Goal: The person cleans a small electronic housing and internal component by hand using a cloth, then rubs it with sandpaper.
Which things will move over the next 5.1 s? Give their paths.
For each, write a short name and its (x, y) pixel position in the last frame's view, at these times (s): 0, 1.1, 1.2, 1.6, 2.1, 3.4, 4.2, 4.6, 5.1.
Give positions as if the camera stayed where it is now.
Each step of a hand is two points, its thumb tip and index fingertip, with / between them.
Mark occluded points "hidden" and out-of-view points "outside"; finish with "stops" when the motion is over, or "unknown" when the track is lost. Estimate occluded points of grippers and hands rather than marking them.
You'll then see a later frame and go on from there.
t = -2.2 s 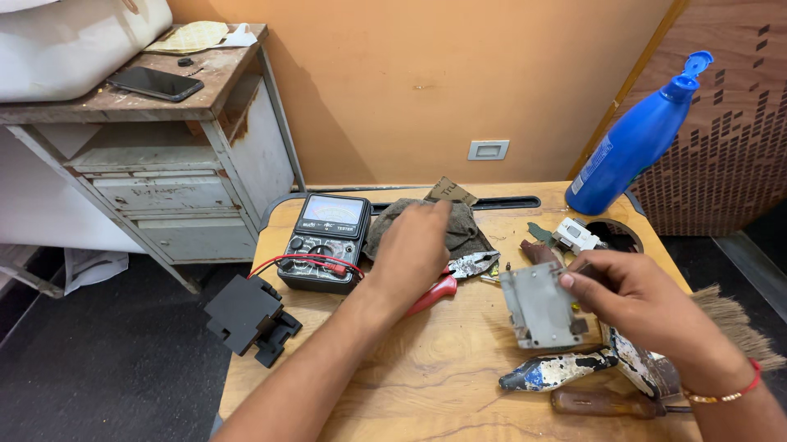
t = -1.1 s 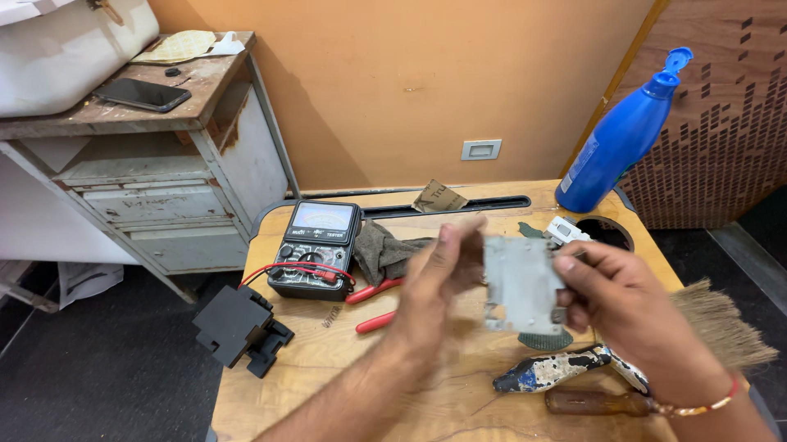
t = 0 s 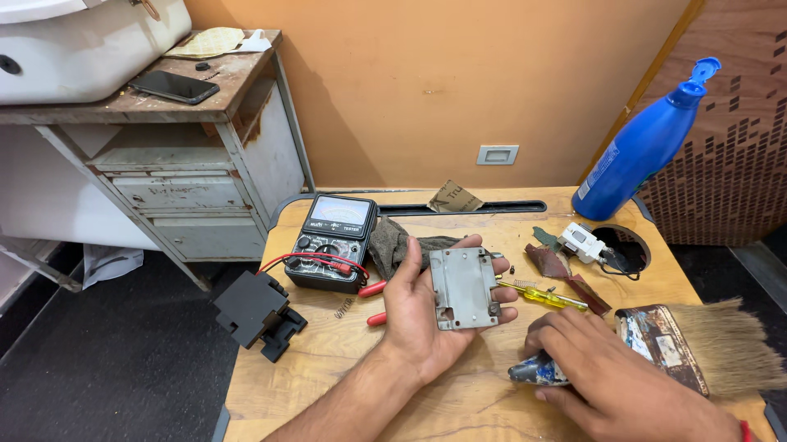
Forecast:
grey metal plate: (464, 289) (456, 274) (460, 273) (462, 276) (494, 296) (459, 270) (459, 278) (473, 288) (479, 292)
wide paintbrush: (652, 350) (595, 234) (688, 215) (701, 232) (600, 206) (665, 321) (672, 339) stops
blue plastic bottle: (639, 150) (639, 150) (639, 150) (639, 150) (639, 150) (639, 150) (616, 142) (534, 226) (529, 230)
left hand: (405, 240)/(480, 240) (407, 229)/(469, 225) (409, 228)/(474, 226) (412, 230)/(478, 232) (434, 229)/(522, 240) (409, 222)/(477, 225) (408, 233)/(476, 239) (418, 240)/(491, 251) (422, 242)/(501, 254)
right hand: (546, 397)/(536, 358) (560, 214)/(574, 209) (587, 193)/(604, 188) (656, 195)/(673, 189) (638, 220)/(653, 215) (600, 258)/(625, 248) (590, 180)/(655, 114) (567, 260)/(546, 201) (562, 270)/(522, 220)

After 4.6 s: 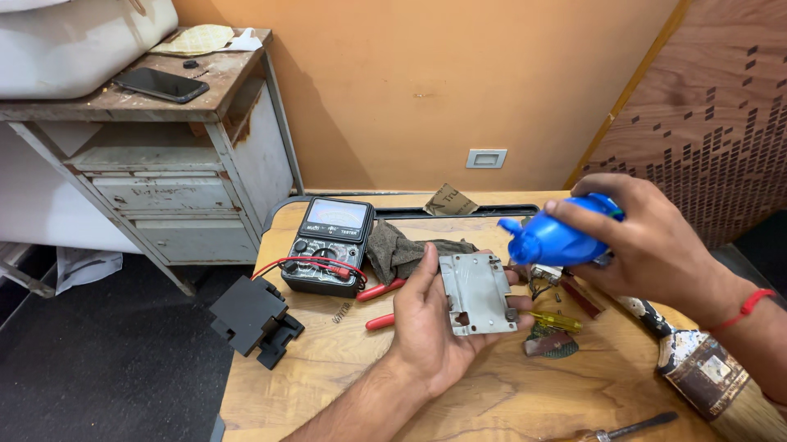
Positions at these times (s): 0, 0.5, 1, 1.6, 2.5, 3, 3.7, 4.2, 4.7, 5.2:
grey metal plate: (477, 293) (482, 297) (474, 298) (465, 292) (449, 284) (455, 284) (438, 282) (417, 267) (441, 287) (449, 299)
dark grey cloth: (402, 250) (402, 250) (402, 250) (402, 250) (402, 250) (402, 250) (415, 234) (565, 153) (402, 256) (404, 257)
blue plastic bottle: (563, 236) (554, 239) (650, 148) (615, 155) (601, 159) stops
left hand: (422, 245)/(494, 256) (426, 246)/(504, 259) (416, 247)/(497, 259) (407, 243)/(488, 254) (393, 241)/(466, 239) (397, 245)/(463, 245) (379, 241)/(458, 246) (359, 229)/(435, 223) (394, 246)/(470, 248) (392, 256)/(479, 257)
right hand: (568, 265)/(549, 207) (563, 275)/(526, 225) (616, 186)/(682, 121) (593, 182)/(646, 136) (554, 362)/(545, 334) (557, 331)/(548, 301) (480, 241)/(477, 230) (617, 118)/(605, 110) (486, 305)/(456, 261) (473, 290)/(453, 263)

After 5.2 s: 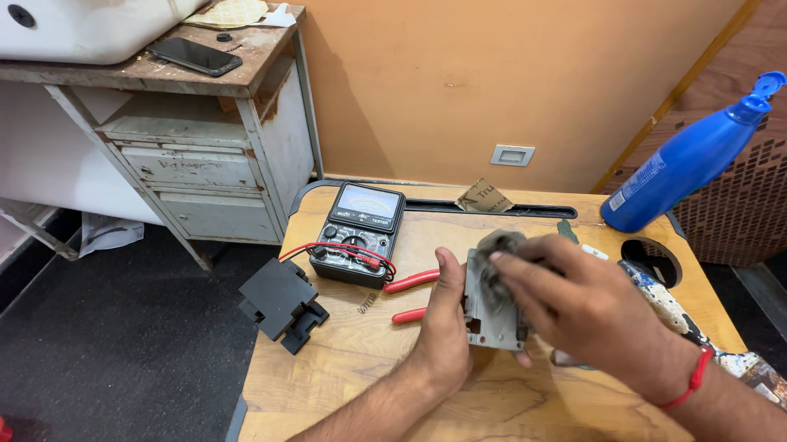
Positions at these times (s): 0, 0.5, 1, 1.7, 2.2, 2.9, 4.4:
grey metal plate: (492, 303) (496, 301) (489, 294) (491, 312) (496, 325) (496, 330) hidden
dark grey cloth: (502, 264) (499, 289) (517, 312) (494, 295) (516, 299) (541, 327) (471, 265)
left hand: (435, 253)/(524, 261) (437, 264)/(522, 257) (426, 256)/(505, 243) (432, 261)/(522, 249) (452, 271)/(523, 298) (465, 253)/(542, 301) (434, 250)/(498, 237)
right hand: (517, 296)/(499, 266) (502, 324)/(493, 298) (534, 373)/(499, 339) (489, 342)/(480, 319) (498, 302)/(489, 268) (500, 293)/(513, 293) (464, 321)/(474, 218)

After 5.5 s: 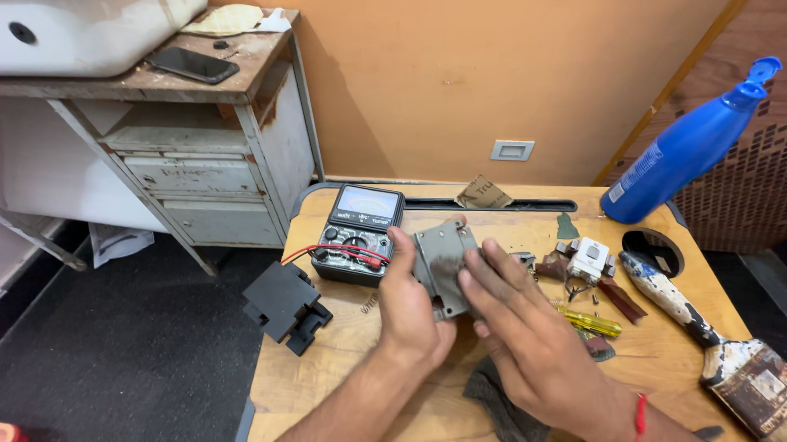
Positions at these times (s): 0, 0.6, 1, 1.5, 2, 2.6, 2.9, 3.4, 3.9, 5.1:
grey metal plate: (448, 268) (456, 269) (462, 270) (473, 279) (484, 288) (458, 277) (457, 280) (463, 299) (480, 286) (490, 292)
dark grey cloth: (504, 399) (522, 287) (493, 319) (518, 300) (531, 341) (506, 305) (504, 300) (490, 302) (528, 346) (531, 350)
left hand: (394, 238)/(458, 225) (417, 241)/(486, 222) (375, 237)/(472, 217) (404, 263)/(492, 227) (425, 231)/(494, 230) (398, 231)/(464, 220) (401, 232)/(465, 221) (416, 241)/(482, 227) (428, 231)/(489, 224) (448, 240)/(502, 239)
right hand: (488, 323)/(467, 277) (439, 343)/(450, 226) (466, 414)/(456, 299) (472, 368)/(428, 241) (507, 212)/(469, 214) (499, 295)/(478, 268) (490, 341)/(452, 314) (479, 292)/(460, 266) (513, 269)/(500, 239) (512, 256)/(511, 275)

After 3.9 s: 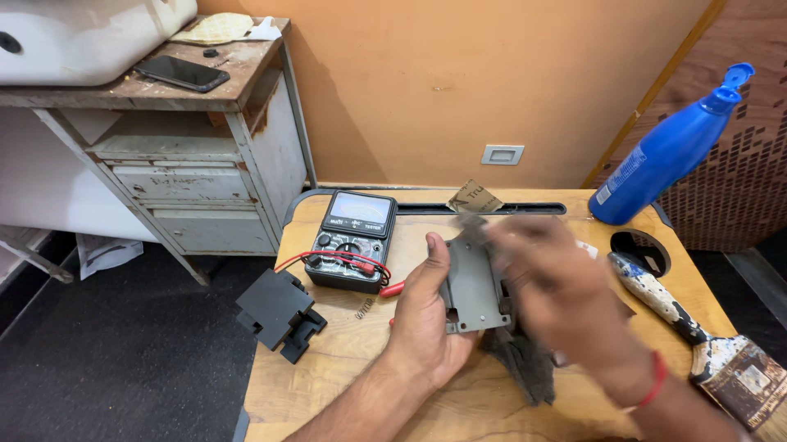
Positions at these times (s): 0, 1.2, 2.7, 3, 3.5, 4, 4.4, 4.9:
grey metal plate: (475, 286) (484, 292) hidden (440, 280) (433, 264) (367, 236) (358, 233) (384, 243)
dark grey cloth: (523, 344) (526, 349) (434, 277) (440, 250) (449, 271) (539, 150) (417, 121) (457, 221)
left hand: (422, 232)/(482, 224) (443, 242)/(495, 239) (367, 242)/(476, 218) (393, 236)/(469, 219) (369, 231)/(451, 212) (273, 215)/(368, 177) (268, 221)/(355, 174) (310, 214)/(391, 182)
right hand: (507, 269)/(494, 239) (506, 256)/(504, 275) (427, 374)/(430, 248) (430, 327)/(467, 214) (458, 363)/(421, 302) (598, 89)/(601, 71) (445, 128)/(445, 109) (486, 249)/(461, 233)

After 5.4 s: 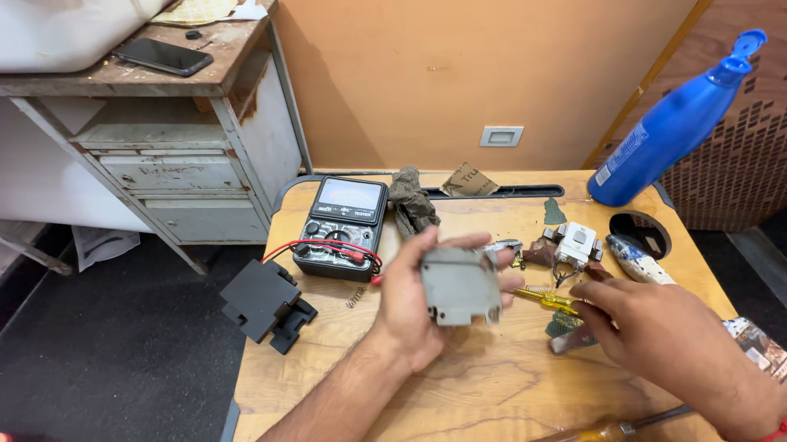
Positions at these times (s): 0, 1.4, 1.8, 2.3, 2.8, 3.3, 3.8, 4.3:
grey metal plate: (460, 286) (505, 336) (505, 336) (505, 336) (508, 328) (497, 318) (518, 312) (512, 342)
yellow tester screwdriver: (553, 300) (553, 300) (553, 300) (553, 300) (571, 293) (602, 290) (592, 298) (573, 300)
amber-handled screwdriver: hidden (572, 441) (581, 398) (603, 382) stops
left hand: (427, 229)/(488, 237) (477, 256)/(449, 260) (409, 270)/(417, 256) (426, 292)/(430, 268) (504, 375)/(471, 309) (489, 354)/(475, 296) (490, 341)/(482, 342) (462, 352)/(450, 386)
right hand: (574, 315)/(573, 294) outside/(575, 404) (618, 417)/(575, 376) (623, 368)/(596, 335) (594, 315)/(593, 292) (607, 310)/(617, 289) (603, 319)/(608, 294) (573, 302)/(573, 282)

